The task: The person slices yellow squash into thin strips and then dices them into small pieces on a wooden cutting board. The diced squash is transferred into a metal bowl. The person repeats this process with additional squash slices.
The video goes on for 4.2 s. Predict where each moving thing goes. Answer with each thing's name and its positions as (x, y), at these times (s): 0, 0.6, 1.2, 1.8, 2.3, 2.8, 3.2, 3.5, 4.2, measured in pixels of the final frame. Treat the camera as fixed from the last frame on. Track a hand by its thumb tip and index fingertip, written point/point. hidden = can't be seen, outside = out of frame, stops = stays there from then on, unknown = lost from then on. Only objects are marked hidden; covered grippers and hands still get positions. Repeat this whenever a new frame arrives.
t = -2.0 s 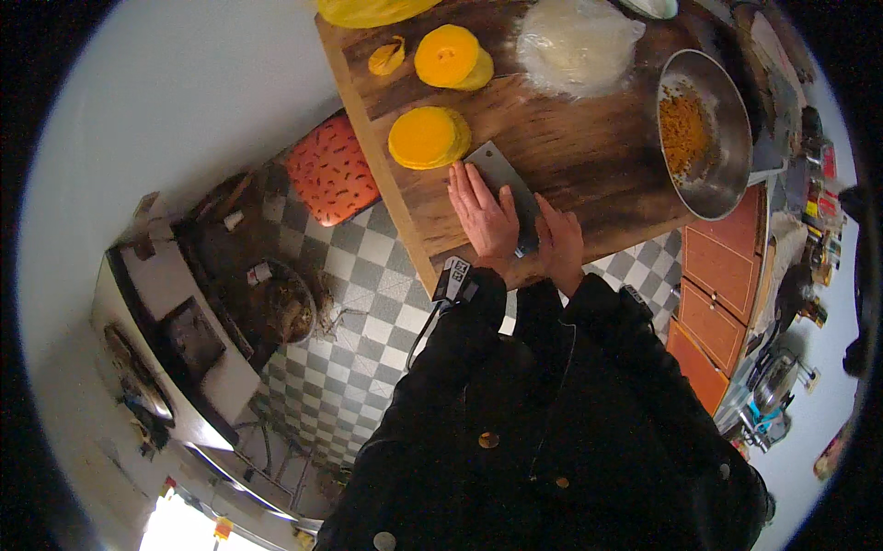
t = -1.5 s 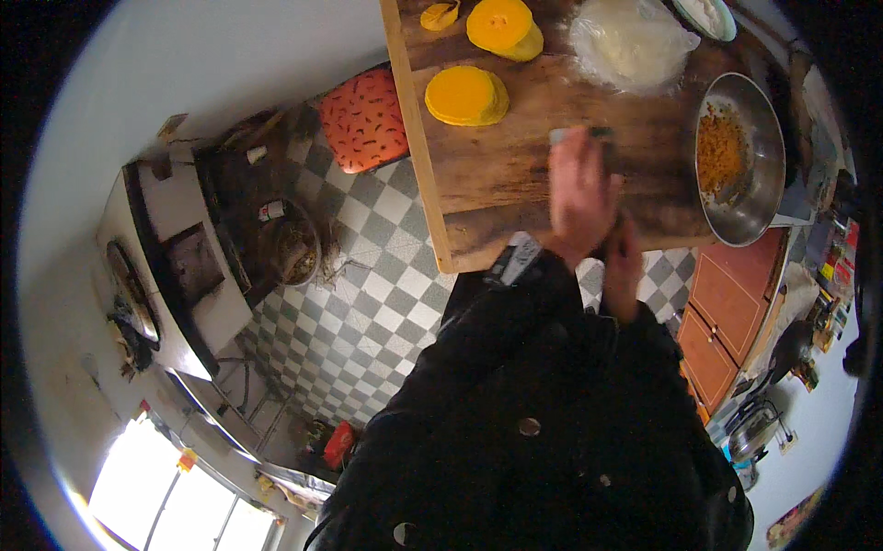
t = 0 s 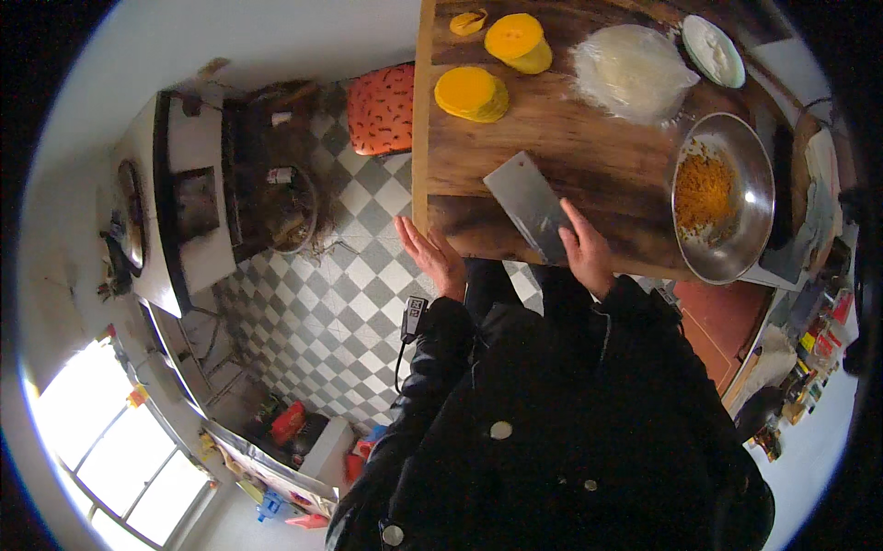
steel cleaver with black handle: (530, 207) (475, 223) (673, 224) (729, 290) (732, 230) (740, 233) (748, 276) (688, 223) (583, 220)
left hand: (438, 226)/(408, 214) (459, 209)/(423, 199) (694, 191)/(705, 153) (729, 130)/(726, 154) (773, 165)/(762, 163) (756, 176)/(752, 184) (690, 179)/(688, 166) (500, 111)/(480, 52) (478, 117)/(487, 73)
right hand: (565, 231)/(570, 202) (502, 243)/(490, 216) (669, 250)/(697, 226) (719, 315)/(731, 299) (687, 284)/(726, 257) (712, 289)/(737, 265) (729, 307)/(743, 291) (681, 271)/(688, 251) (572, 258)/(589, 243)

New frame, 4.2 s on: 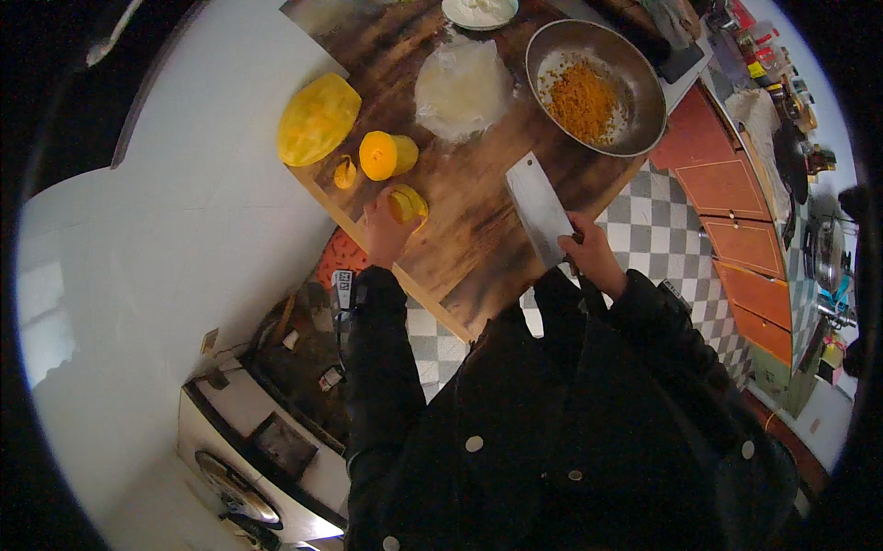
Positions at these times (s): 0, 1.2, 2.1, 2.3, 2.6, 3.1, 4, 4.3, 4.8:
steel cleaver with black handle: (541, 211) (516, 199) (515, 214) (516, 212) (495, 219) stops
batch of yellow squash slices: (403, 207) (474, 226) (489, 229) (489, 228) (487, 227) (487, 226) stops
left hand: (416, 221)/(391, 188) (487, 240)/(464, 204) (499, 251)/(482, 220) (509, 248)/(503, 223) (509, 247)/(505, 229) (510, 249)/(508, 231) stops
right hand: (560, 240)/(560, 220) (547, 233)/(539, 207) (555, 241)/(544, 223) (555, 241)/(542, 220) (556, 242)/(536, 223) (547, 233)/(528, 217) (556, 237)/(539, 223) stops

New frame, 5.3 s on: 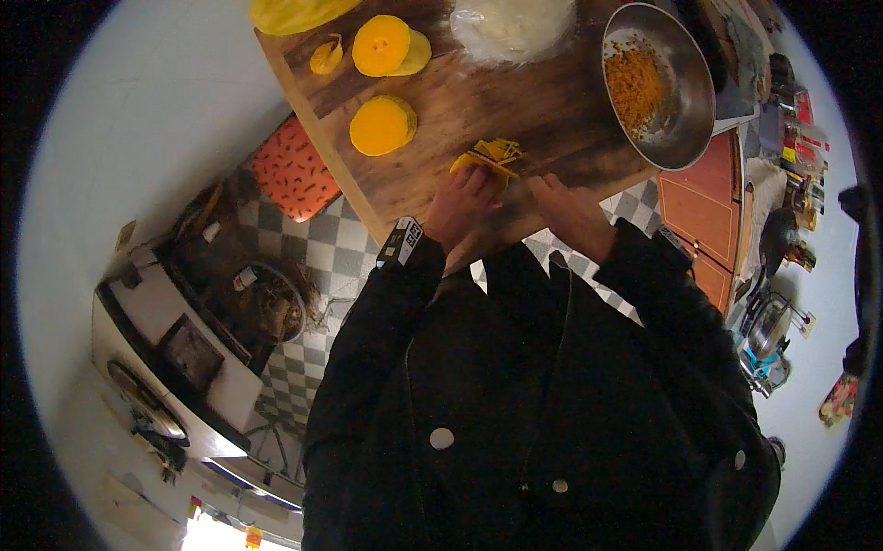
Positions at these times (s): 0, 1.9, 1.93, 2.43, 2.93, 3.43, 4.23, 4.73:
left hand: (494, 202)/(503, 178) (494, 203)/(492, 181) (495, 203)/(491, 182) (490, 203)/(497, 182) (473, 201)/(484, 181) stops
right hand: (541, 209)/(538, 190) (528, 198)/(532, 192) (526, 196)/(529, 191) (524, 200)/(527, 191) (540, 213)/(533, 195) (535, 206)/(533, 196) (523, 200)/(524, 192) (523, 201)/(526, 195)

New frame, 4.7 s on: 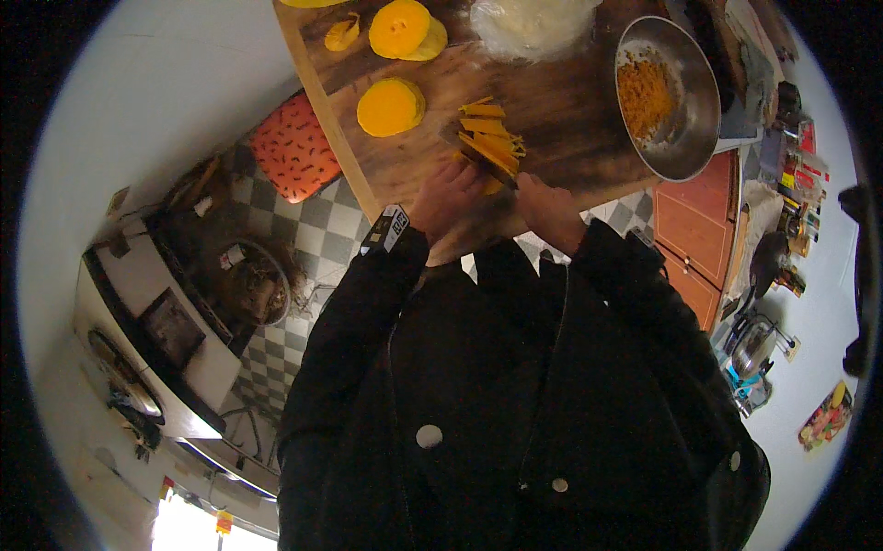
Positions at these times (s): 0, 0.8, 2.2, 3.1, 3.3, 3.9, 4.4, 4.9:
steel cleaver with black handle: (481, 156) (489, 174) (477, 168) (477, 171) (489, 174) (493, 178) (484, 162) (483, 179)
left hand: (475, 195)/(487, 177) (472, 203)/(483, 183) (473, 204)/(481, 187) (463, 200)/(474, 189) stops
right hand: (522, 196)/(524, 190) (533, 215)/(531, 200) (513, 208)/(519, 196) (513, 206)/(514, 195) (527, 209)/(529, 201) (527, 215)/(534, 206) (524, 205)/(530, 196) (520, 216)/(520, 203)

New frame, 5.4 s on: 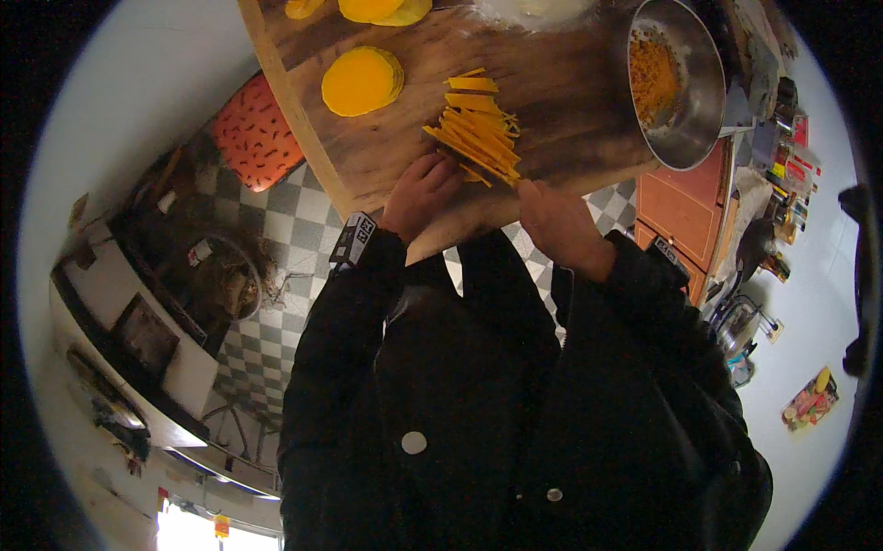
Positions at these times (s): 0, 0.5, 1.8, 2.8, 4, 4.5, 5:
steel cleaver with black handle: (475, 164) (464, 149) (471, 162) (475, 158) (484, 113) (502, 179) (496, 194)
batch of yellow squash slices: (476, 135) (479, 131) (479, 134) (480, 130) (464, 142) (503, 123) (485, 112)
left hand: (442, 191)/(458, 174) (444, 190)/(462, 172) (442, 191)/(460, 171) (443, 189)/(458, 171) (445, 184)/(455, 168) (501, 185)/(517, 149) (495, 169)/(513, 149)
right hand: (521, 207)/(528, 200) (509, 197)/(518, 188) (517, 210)/(522, 198) (515, 205)/(523, 192) (519, 167)/(529, 156) (528, 191)/(530, 175) (525, 184)/(521, 175)

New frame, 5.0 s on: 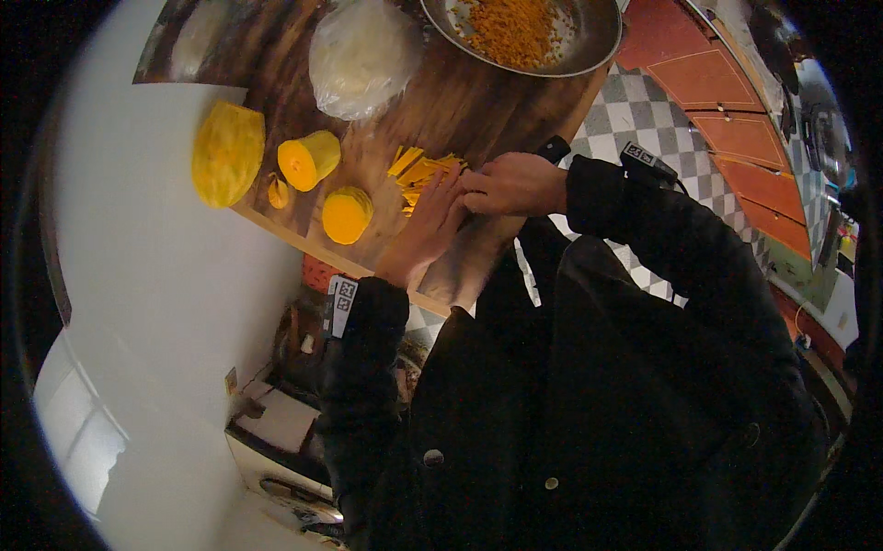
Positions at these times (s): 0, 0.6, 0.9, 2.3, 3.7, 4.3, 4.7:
steel cleaver with black handle: (466, 227) (453, 220) (465, 217) (480, 133) (446, 157) (451, 151) (451, 150)
left hand: (463, 206)/(470, 178) (444, 167)/(439, 139) (406, 159)/(398, 135) (453, 176)/(398, 164) (464, 194)/(412, 161) (448, 236)/(424, 235) (436, 227)/(415, 217)
right hand: (484, 202)/(472, 201) (498, 203)/(488, 198) (522, 206)/(510, 195) (521, 153)/(529, 144) (488, 178)/(482, 161) stops

